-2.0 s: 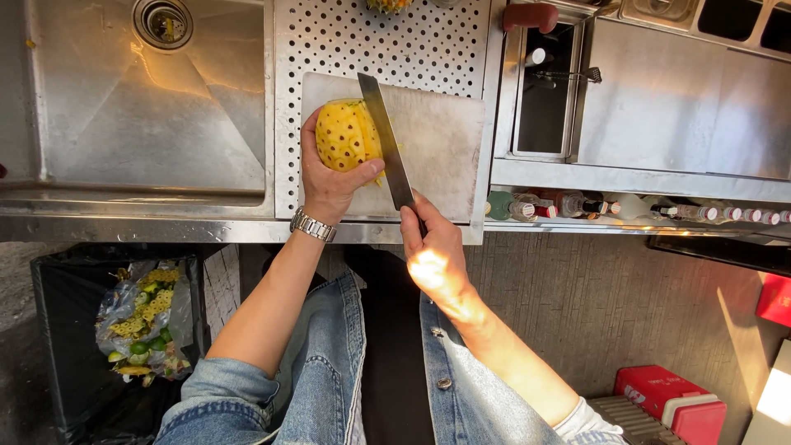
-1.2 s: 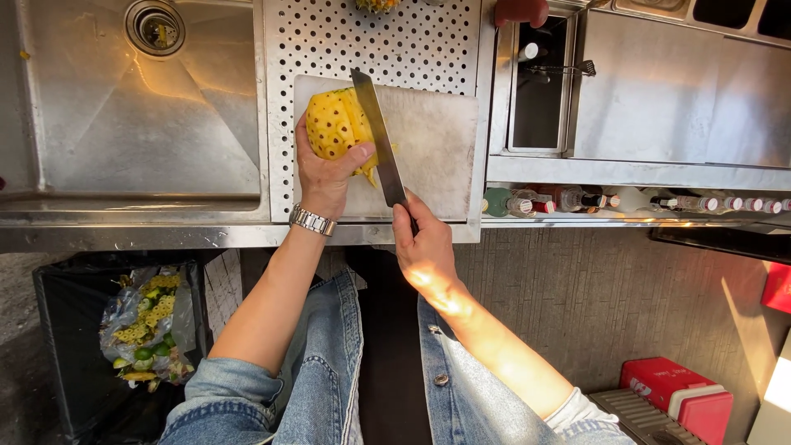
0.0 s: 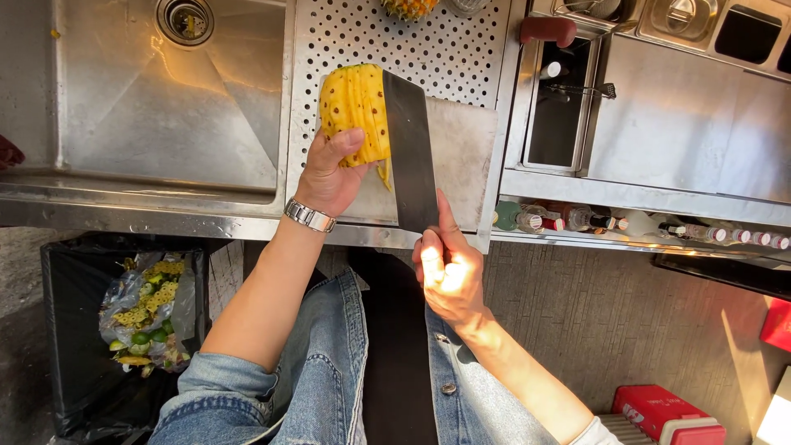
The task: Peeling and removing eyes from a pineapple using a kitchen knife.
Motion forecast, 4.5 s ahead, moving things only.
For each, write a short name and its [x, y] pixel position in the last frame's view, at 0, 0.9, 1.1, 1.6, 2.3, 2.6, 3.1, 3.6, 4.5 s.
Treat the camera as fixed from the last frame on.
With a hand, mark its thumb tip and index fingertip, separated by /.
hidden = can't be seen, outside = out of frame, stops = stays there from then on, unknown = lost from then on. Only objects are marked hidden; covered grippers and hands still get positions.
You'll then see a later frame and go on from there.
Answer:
peeled yellow pineapple: [356, 114] [356, 112] [357, 113] [360, 120] [361, 133] [366, 143] [345, 117] [350, 142] [360, 146]
cleaver-style kitchen knife: [412, 161] [411, 166] [413, 168] [413, 164] [411, 157] [407, 137] [403, 199] [414, 171] [411, 162]
left hand: [356, 137]/[362, 102] [358, 136]/[352, 97] [360, 138]/[352, 102] [368, 145]/[358, 107] [374, 154]/[363, 118] [378, 162]/[366, 126] [357, 134]/[337, 101] [369, 164]/[342, 122] [378, 177]/[354, 116]
right hand: [424, 237]/[437, 191] [423, 240]/[435, 196] [422, 240]/[434, 197] [421, 234]/[434, 196] [421, 223]/[430, 187] [417, 204]/[425, 165] [422, 259]/[426, 224] [426, 237]/[434, 201] [424, 223]/[427, 192]

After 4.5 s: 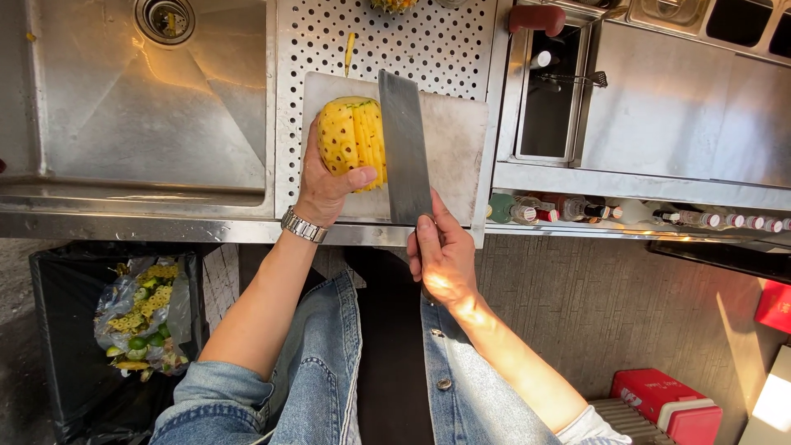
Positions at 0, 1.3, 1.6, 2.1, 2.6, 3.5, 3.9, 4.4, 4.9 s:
peeled yellow pineapple: [352, 142] [349, 151] [347, 150] [348, 150] [358, 162] [349, 159] [345, 153] stops
cleaver-style kitchen knife: [405, 157] [402, 166] [415, 165] [408, 175] [410, 153] [398, 153] [403, 200] [409, 174] [399, 186]
left hand: [371, 173]/[346, 111] [372, 180]/[337, 120] [365, 183]/[336, 115] [370, 188]/[335, 109] [379, 201]/[351, 123] [373, 193]/[341, 123] [367, 185]/[332, 119] [374, 180]/[330, 113] [374, 179]/[327, 113]
right hand: [420, 219]/[423, 187] [421, 222]/[421, 191] [433, 228]/[437, 194] [431, 233]/[429, 199] [430, 211]/[430, 176] [420, 211]/[421, 179] [419, 248]/[416, 216] [426, 236]/[432, 202] [421, 244]/[423, 209]

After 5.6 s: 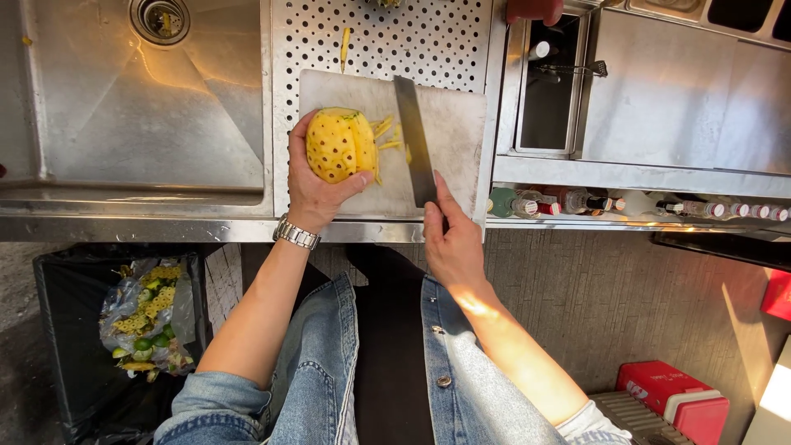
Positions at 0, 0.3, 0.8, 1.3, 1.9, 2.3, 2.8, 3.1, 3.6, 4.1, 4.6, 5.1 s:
peeled yellow pineapple: [341, 147] [346, 157] [342, 149] [348, 133] [348, 129] [350, 129] [354, 134] [355, 134] [362, 139] [352, 133] stops
cleaver-style kitchen knife: [417, 150] [411, 155] [436, 156] [398, 165] [393, 163] [395, 162] [397, 142] [397, 140] [396, 123] [391, 135] [387, 139] [387, 132]
left hand: [368, 175]/[318, 116] [356, 186]/[339, 127] [322, 165]/[342, 136] [363, 150]/[345, 110] [364, 141]/[340, 105] [368, 140]/[340, 107] [381, 145]/[337, 106] [383, 148]/[337, 105] [390, 150]/[344, 109] [378, 145]/[335, 102] [370, 135]/[328, 97] [374, 135]/[340, 102]
right hand: [427, 207]/[436, 173] [420, 211]/[428, 178] [439, 229]/[447, 198] [419, 238]/[422, 205] [415, 233]/[418, 203] [415, 230]/[418, 200] [414, 212]/[417, 187] [411, 208]/[414, 180] [409, 196]/[412, 170] [410, 202]/[407, 179] [403, 205]/[403, 184] [401, 200]/[402, 178]

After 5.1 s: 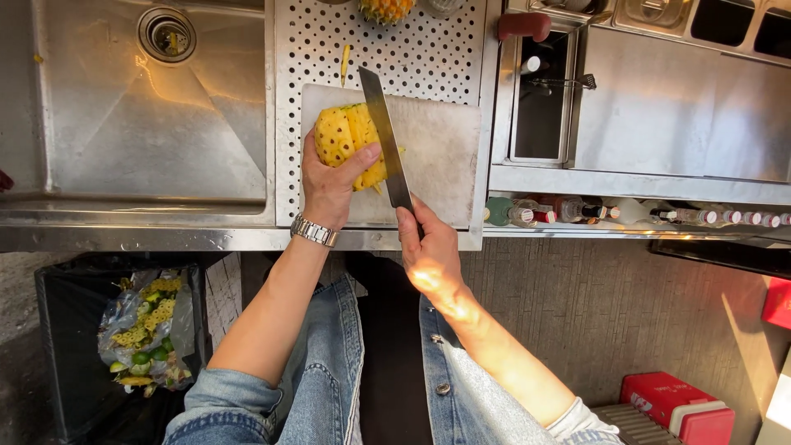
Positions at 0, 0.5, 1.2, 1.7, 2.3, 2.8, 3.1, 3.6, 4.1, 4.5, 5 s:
peeled yellow pineapple: [351, 146] [338, 131] [345, 128] [340, 121] [344, 123] [353, 136] [346, 135] [356, 149] [366, 162] [350, 156] [348, 156]
cleaver-style kitchen knife: [387, 147] [389, 172] [405, 154] [394, 162] [397, 175] [400, 141] [397, 176] [394, 139] [397, 148] [400, 161] [397, 165]
left hand: [375, 149]/[342, 119] [363, 137]/[323, 102] [328, 141]/[346, 112] [337, 129]/[343, 102] [338, 128]/[342, 103] [355, 143]/[356, 120] [351, 141]/[345, 118] [366, 153]/[353, 131] [381, 180]/[350, 132] [362, 172]/[344, 134] [363, 171]/[344, 134]
right hand: [401, 211]/[402, 190] [404, 232]/[405, 211] [422, 234]/[428, 191] [413, 236]/[416, 197] [415, 243]/[418, 207] [414, 212]/[417, 177] [415, 237]/[416, 205] [413, 201]/[414, 168] [408, 206]/[418, 175] [417, 226]/[418, 195] [414, 228]/[415, 198]

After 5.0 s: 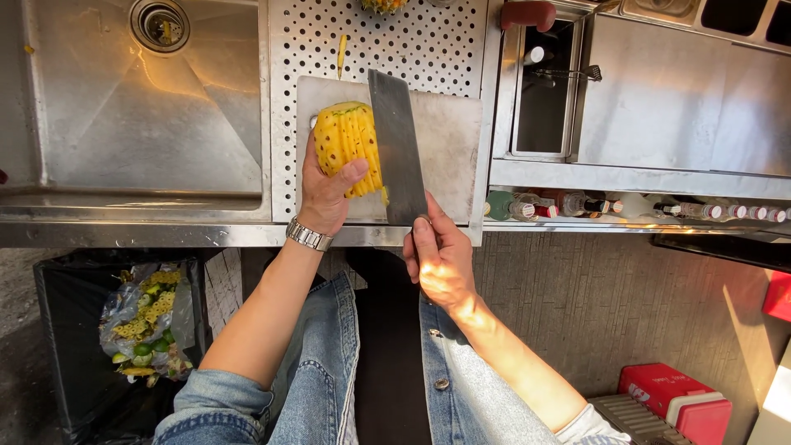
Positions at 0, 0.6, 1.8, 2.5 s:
peeled yellow pineapple: [349, 148] [350, 151] [359, 164] [353, 155]
cleaver-style kitchen knife: [399, 157] [402, 174] [410, 134] [405, 162]
left hand: [363, 164]/[343, 125] [364, 165]/[345, 127] [372, 185]/[346, 133] [370, 180]/[346, 118]
right hand: [416, 223]/[417, 191] [420, 236]/[418, 205] [419, 203]/[426, 170] [423, 223]/[419, 192]

